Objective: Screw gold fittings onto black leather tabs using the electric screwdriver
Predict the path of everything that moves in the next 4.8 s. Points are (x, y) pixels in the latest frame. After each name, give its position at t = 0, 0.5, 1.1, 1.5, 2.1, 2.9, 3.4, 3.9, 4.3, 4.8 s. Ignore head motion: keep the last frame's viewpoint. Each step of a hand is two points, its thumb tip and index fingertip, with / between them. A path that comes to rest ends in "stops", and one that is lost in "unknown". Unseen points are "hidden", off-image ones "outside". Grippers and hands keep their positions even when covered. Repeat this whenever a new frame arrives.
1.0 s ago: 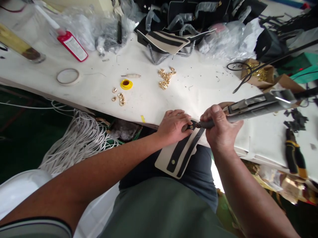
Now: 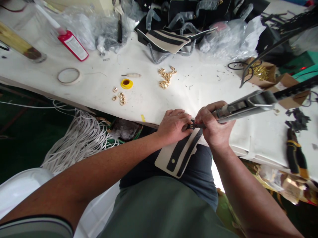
grey electric screwdriver: (234, 110) (228, 110) (237, 94) (242, 127) stops
beige and black striped bag panel with handle: (181, 149) (178, 149) (185, 136) (193, 127) (182, 157) (185, 160) (188, 160) (188, 170) (188, 172) (189, 161)
left hand: (191, 130)/(191, 125) (190, 130)/(190, 125) (185, 133)/(188, 126) (187, 135)/(188, 124) (187, 139)/(185, 127) (185, 146)/(190, 140) (188, 145)/(191, 139) (195, 151)/(193, 154) (193, 145)/(195, 147) (187, 127)/(188, 126)
right hand: (201, 110)/(208, 115) (201, 109)/(206, 117) (218, 94)/(213, 100) unknown

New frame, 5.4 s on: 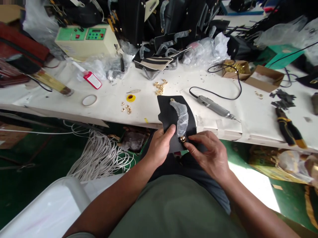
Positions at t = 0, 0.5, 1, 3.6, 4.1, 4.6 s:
beige and black striped bag panel with handle: (177, 124) (179, 126) (180, 130) hidden hidden hidden
left hand: (176, 126)/(180, 128) (179, 127)/(179, 135) (179, 128)/(180, 138) unknown
right hand: (189, 143)/(191, 139) (188, 147)/(186, 141) (187, 145)/(185, 143) (225, 108)/(229, 103) (166, 67)/(167, 77) (160, 61)/(164, 63)

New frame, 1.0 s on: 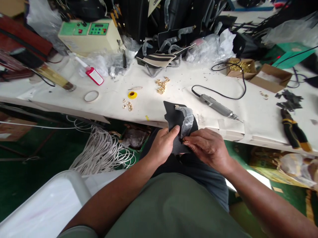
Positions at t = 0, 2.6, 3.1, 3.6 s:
right hand: (187, 144)/(186, 141) (228, 107)/(232, 102) (168, 64)/(169, 74) (162, 57)/(167, 59)

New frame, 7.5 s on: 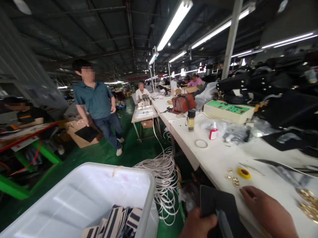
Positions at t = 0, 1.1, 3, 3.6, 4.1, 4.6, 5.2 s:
beige and black striped bag panel with handle: (220, 215) outside outside outside outside outside outside
left hand: (224, 222)/(225, 220) (252, 232)/(250, 223) outside/(258, 231) outside/(259, 234) outside/(257, 230) outside outside
right hand: (242, 193)/(245, 199) (262, 231)/(258, 228) unknown

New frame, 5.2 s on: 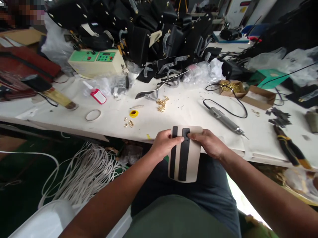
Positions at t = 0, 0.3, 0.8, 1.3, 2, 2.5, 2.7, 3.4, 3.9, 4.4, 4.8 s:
left hand: (185, 139)/(181, 138) (189, 136)/(186, 137) (187, 136)/(185, 137) (188, 136)/(187, 135) (187, 137)/(188, 128) (186, 133)/(189, 132) stops
right hand: (188, 135)/(188, 139) (190, 133)/(189, 138) (191, 135)/(193, 138) (191, 134)/(194, 137) (190, 135)/(195, 137) (189, 133)/(191, 135) (189, 133)/(191, 131) (262, 112)/(263, 113) (257, 113)/(256, 114) (251, 124)/(249, 127) (253, 128)/(253, 130)

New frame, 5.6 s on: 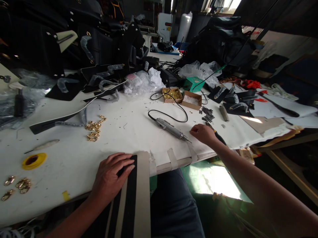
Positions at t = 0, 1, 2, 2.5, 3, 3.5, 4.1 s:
right hand: (191, 131)/(192, 133) (197, 139)/(195, 140) (190, 129)/(192, 131) (198, 126)/(197, 125) (199, 125)/(199, 127) (198, 132)/(197, 134) (197, 122)/(196, 123)

